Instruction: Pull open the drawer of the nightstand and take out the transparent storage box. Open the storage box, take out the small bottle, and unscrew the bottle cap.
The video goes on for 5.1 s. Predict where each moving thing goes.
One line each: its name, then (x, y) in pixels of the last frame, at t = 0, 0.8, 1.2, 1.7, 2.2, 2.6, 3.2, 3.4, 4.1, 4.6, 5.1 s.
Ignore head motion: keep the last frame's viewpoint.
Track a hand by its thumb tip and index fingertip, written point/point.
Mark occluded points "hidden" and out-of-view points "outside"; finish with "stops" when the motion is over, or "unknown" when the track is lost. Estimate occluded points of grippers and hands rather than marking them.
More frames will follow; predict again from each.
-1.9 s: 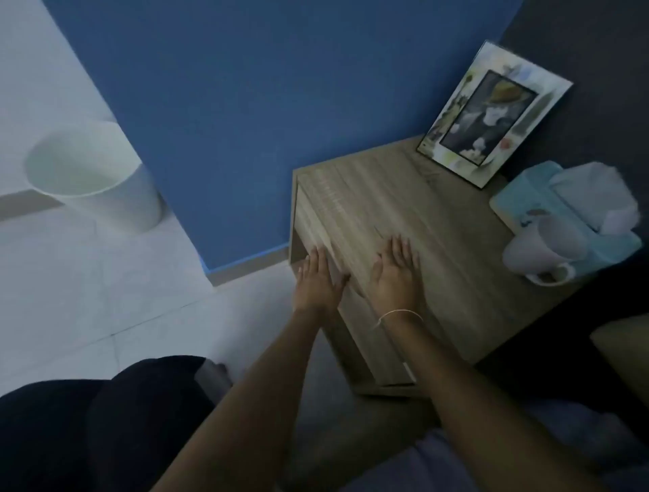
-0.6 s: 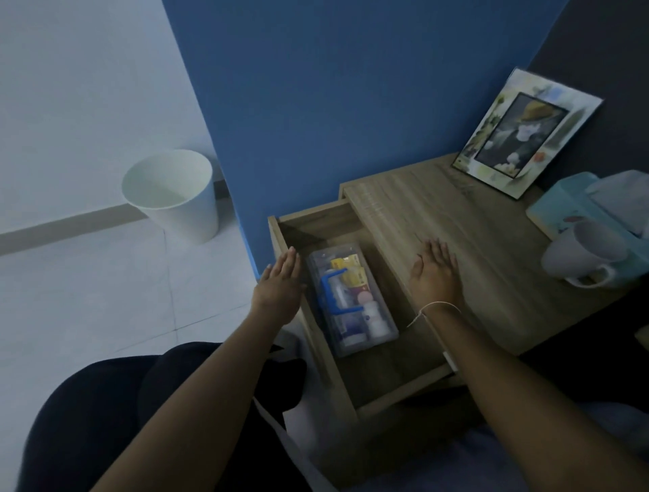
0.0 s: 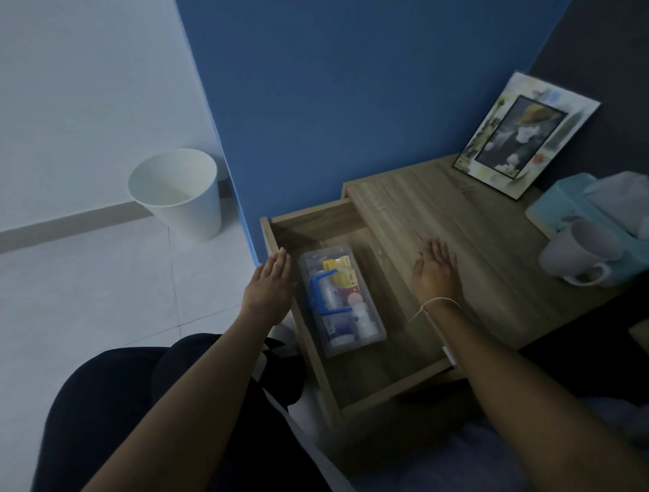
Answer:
transparent storage box with blue handle: (341, 299) (337, 290) (338, 287) (356, 224) (419, 222) (443, 216) (445, 188) (444, 185) (436, 180) (433, 185) (433, 185)
pink bottle cap: (355, 298) hidden hidden hidden hidden (442, 209) (445, 184) (443, 181) stops
left hand: (295, 280)/(289, 251) (344, 259)/(328, 243) (344, 253)/(328, 246) (346, 174)/(322, 167) (394, 188)/(371, 180) (403, 204)/(402, 182) (415, 177)/(411, 156) (415, 173)/(411, 154) (414, 197)/(403, 177) (417, 192)/(411, 210) (417, 190)/(405, 191)
right hand: (423, 257)/(430, 241) (314, 334)/(355, 286) (320, 335)/(353, 281) (340, 274)/(379, 204) (430, 264)/(442, 196) (467, 236)/(505, 223) (484, 203)/(504, 190) (482, 199)/(501, 185) (451, 224)/(484, 211) (456, 226)/(474, 215) (456, 226)/(473, 217)

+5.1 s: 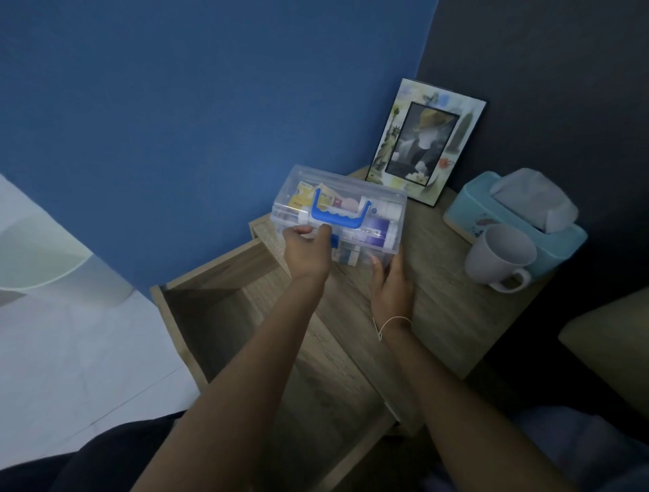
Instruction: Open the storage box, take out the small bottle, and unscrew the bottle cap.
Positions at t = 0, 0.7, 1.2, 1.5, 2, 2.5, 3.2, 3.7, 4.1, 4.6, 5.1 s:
small clear bottle: hidden hidden hidden hidden hidden hidden hidden hidden hidden (349, 220) (355, 312)
pink bottle cap: (351, 205) (351, 205) (351, 205) (351, 205) (351, 205) (351, 205) (350, 205) (349, 206) (348, 202) (347, 215) (352, 294)
left hand: (323, 226)/(311, 228) (323, 256)/(312, 249) (290, 240)/(287, 210) (289, 200)/(271, 161) (306, 192)/(296, 170) (306, 197)/(295, 173) (349, 200)/(348, 197) (355, 207)/(340, 198) (351, 200)/(340, 199) (356, 225)/(350, 203) (362, 311)/(364, 290)
right hand: (374, 257)/(390, 241) (375, 257)/(382, 248) (384, 254)/(403, 233) (409, 215)/(417, 193) (381, 184)/(413, 165) (383, 194)/(410, 180) (381, 290)/(394, 269) (379, 290)/(394, 269) (378, 289)/(393, 269) (380, 292)/(393, 269) (361, 293)/(349, 293)

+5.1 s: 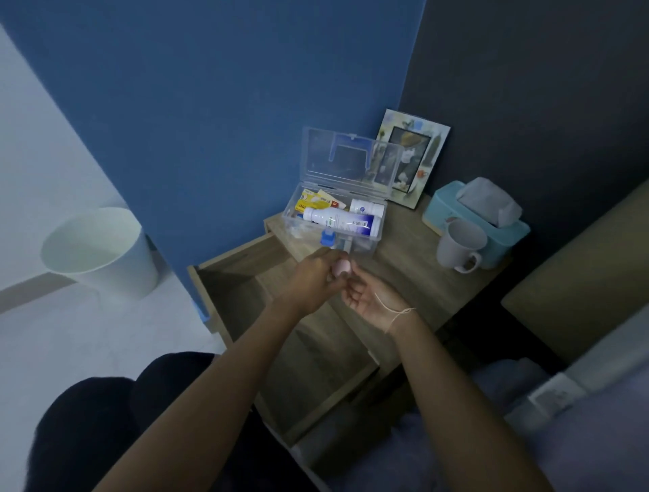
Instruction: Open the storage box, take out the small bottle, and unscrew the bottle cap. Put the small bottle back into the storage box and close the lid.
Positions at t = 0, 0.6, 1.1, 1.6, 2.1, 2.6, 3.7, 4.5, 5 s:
small clear bottle: (342, 273) (358, 284) (369, 286) (369, 285) (386, 294) (381, 310) stops
pink bottle cap: (342, 267) (357, 277) (368, 280) (365, 277) (350, 277) (356, 302) (361, 303) stops
white mug: (461, 244) (461, 244) (461, 244) (461, 244) (461, 244) (461, 244) (461, 244) (461, 244) (430, 261)
left hand: (347, 274)/(349, 261) (363, 283)/(359, 259) (375, 284)/(366, 264) (376, 278)/(359, 276) (357, 277)/(348, 268) (358, 303)/(356, 290) (362, 305)/(368, 282) (378, 270)/(378, 237) (366, 276)/(368, 241)
right hand: (347, 264)/(340, 267) (365, 274)/(351, 279) (373, 281)/(359, 283) (374, 280)/(363, 278) (382, 296)/(383, 283) (373, 314)/(379, 301) (389, 294)/(412, 281) (456, 251)/(457, 261) (426, 270)/(426, 276)

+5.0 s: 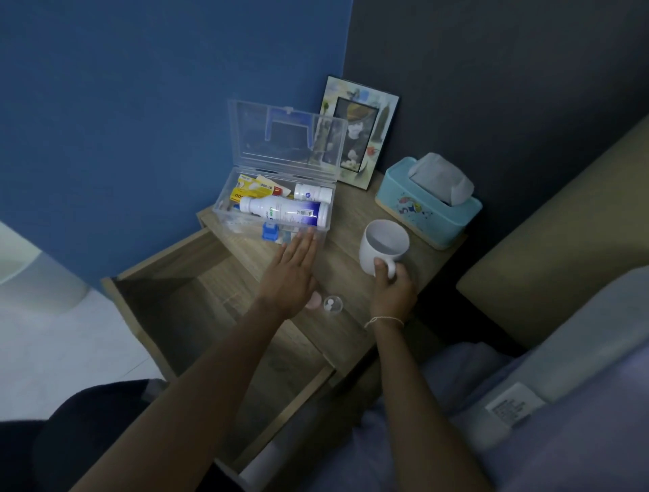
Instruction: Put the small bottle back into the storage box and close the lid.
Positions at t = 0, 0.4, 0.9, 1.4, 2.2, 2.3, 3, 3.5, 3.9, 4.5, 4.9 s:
white mug: (383, 249) (367, 267) (361, 270) (350, 275) stops
left hand: (315, 272)/(314, 233) (294, 293)/(287, 259) (287, 303)/(283, 273) (282, 277)/(276, 245) (241, 134)/(237, 103) (236, 143)/(233, 115) (232, 213)/(223, 187) (232, 222)/(222, 192) (243, 247)/(244, 238) (263, 243)/(257, 235) (263, 217)/(251, 219)
right hand: (379, 260)/(380, 266) (365, 282)/(371, 290) (362, 290)/(375, 280) (369, 243)/(396, 225) (326, 131)/(328, 129) (326, 144)/(329, 137) (320, 229)/(315, 202) (312, 226)/(313, 207) (290, 207)/(303, 182) stops

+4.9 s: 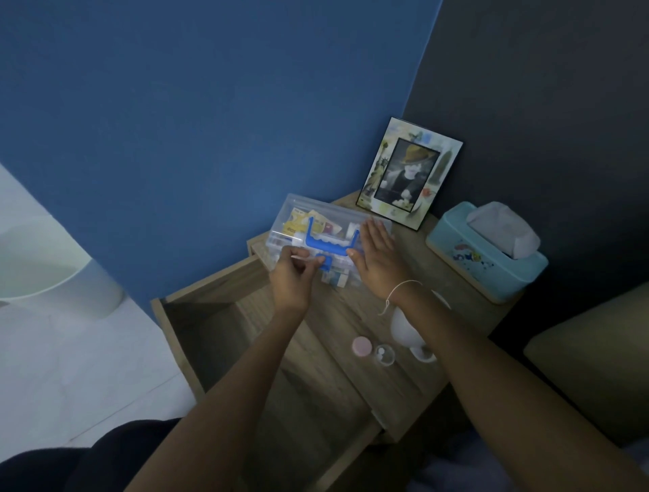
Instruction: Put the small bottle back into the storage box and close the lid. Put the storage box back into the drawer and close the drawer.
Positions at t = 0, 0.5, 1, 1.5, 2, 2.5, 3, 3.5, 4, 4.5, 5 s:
transparent storage box with blue handle: (329, 241) (329, 239) (328, 239) (330, 240) (330, 240) (330, 240) (330, 240) (331, 240) (327, 239) (326, 242) (261, 302)
left hand: (322, 255)/(309, 256) (323, 254)/(318, 263) (318, 266)/(318, 263) (321, 265)/(308, 258) (311, 265)/(311, 255) (322, 263)/(306, 247) (324, 257)/(306, 250) (314, 271)/(299, 223) (289, 223)/(267, 203) (276, 213)/(281, 211) (196, 253)/(207, 244)
right hand: (350, 247)/(365, 220) (342, 256)/(364, 219) (347, 273)/(363, 220) (352, 275)/(363, 220) (341, 276)/(363, 219) (345, 276)/(363, 220) (343, 274)/(362, 219) (339, 277)/(363, 220) (343, 245)/(362, 218) (361, 230)/(375, 228) (299, 307)/(319, 287)

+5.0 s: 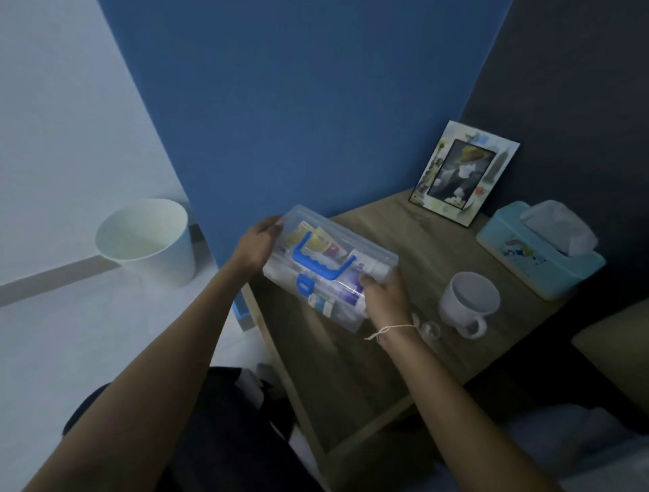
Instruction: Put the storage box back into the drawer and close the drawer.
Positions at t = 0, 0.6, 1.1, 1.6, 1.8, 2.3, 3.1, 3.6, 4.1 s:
wooden nightstand drawer: (327, 345) (327, 345) (327, 345) (327, 345) (327, 345) (327, 345) (333, 344) (357, 328) (358, 327)
transparent storage box with blue handle: (329, 268) (317, 323) (319, 324) (312, 324) (317, 326) (317, 326) (317, 326) (317, 326) hidden
left hand: (280, 224)/(286, 220) (299, 286)/(290, 279) (314, 302)/(297, 280) (320, 320)/(303, 281) (318, 324)/(303, 283) (281, 291)/(264, 266) (273, 283)/(252, 267) (312, 269)/(297, 251) (325, 266)/(331, 254)
right hand: (361, 274)/(376, 262) (320, 352)/(359, 332) (320, 355)/(363, 339) (329, 347)/(349, 323) (325, 357)/(346, 331) (342, 270)/(348, 249) (351, 265)/(354, 246) stops

